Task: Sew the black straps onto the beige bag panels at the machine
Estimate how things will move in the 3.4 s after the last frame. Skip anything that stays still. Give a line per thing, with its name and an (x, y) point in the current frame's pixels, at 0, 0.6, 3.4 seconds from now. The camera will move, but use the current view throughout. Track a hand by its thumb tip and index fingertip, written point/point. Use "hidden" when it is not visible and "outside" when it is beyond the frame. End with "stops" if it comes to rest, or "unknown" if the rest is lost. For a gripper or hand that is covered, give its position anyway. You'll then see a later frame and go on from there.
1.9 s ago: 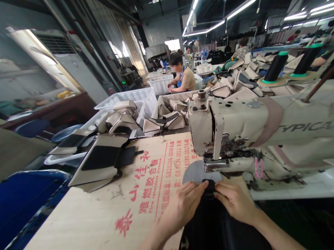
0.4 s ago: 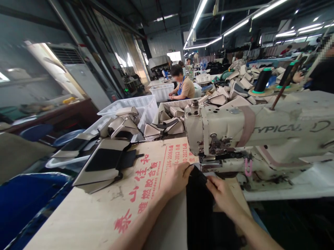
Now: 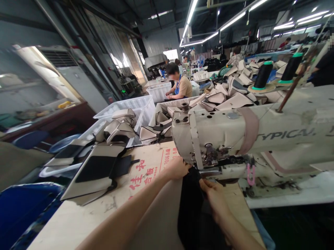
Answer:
beige bag panel with black lining: (180, 217) (159, 217) (156, 218)
right hand: (199, 180)/(193, 181) (198, 177)/(195, 177) (254, 196)/(249, 193)

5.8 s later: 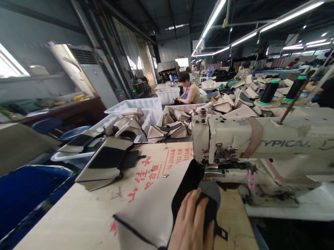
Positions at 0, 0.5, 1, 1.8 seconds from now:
beige bag panel with black lining: (170, 208) (181, 203) (172, 225) (158, 242)
left hand: (209, 222)/(210, 200) (192, 172)/(196, 166) (160, 213)/(168, 206) (143, 246)/(161, 231)

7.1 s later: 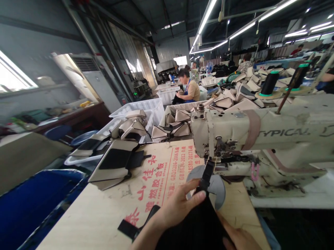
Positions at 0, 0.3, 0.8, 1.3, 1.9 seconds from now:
beige bag panel with black lining: (190, 228) (193, 243) (197, 248) (196, 241) (193, 233)
short black strap: (208, 172) (207, 198) (207, 198) (202, 196) (207, 191)
left hand: (203, 194)/(211, 190) (196, 212)/(209, 231) (211, 204)/(205, 197) (202, 202)/(203, 198) (204, 187)/(198, 201)

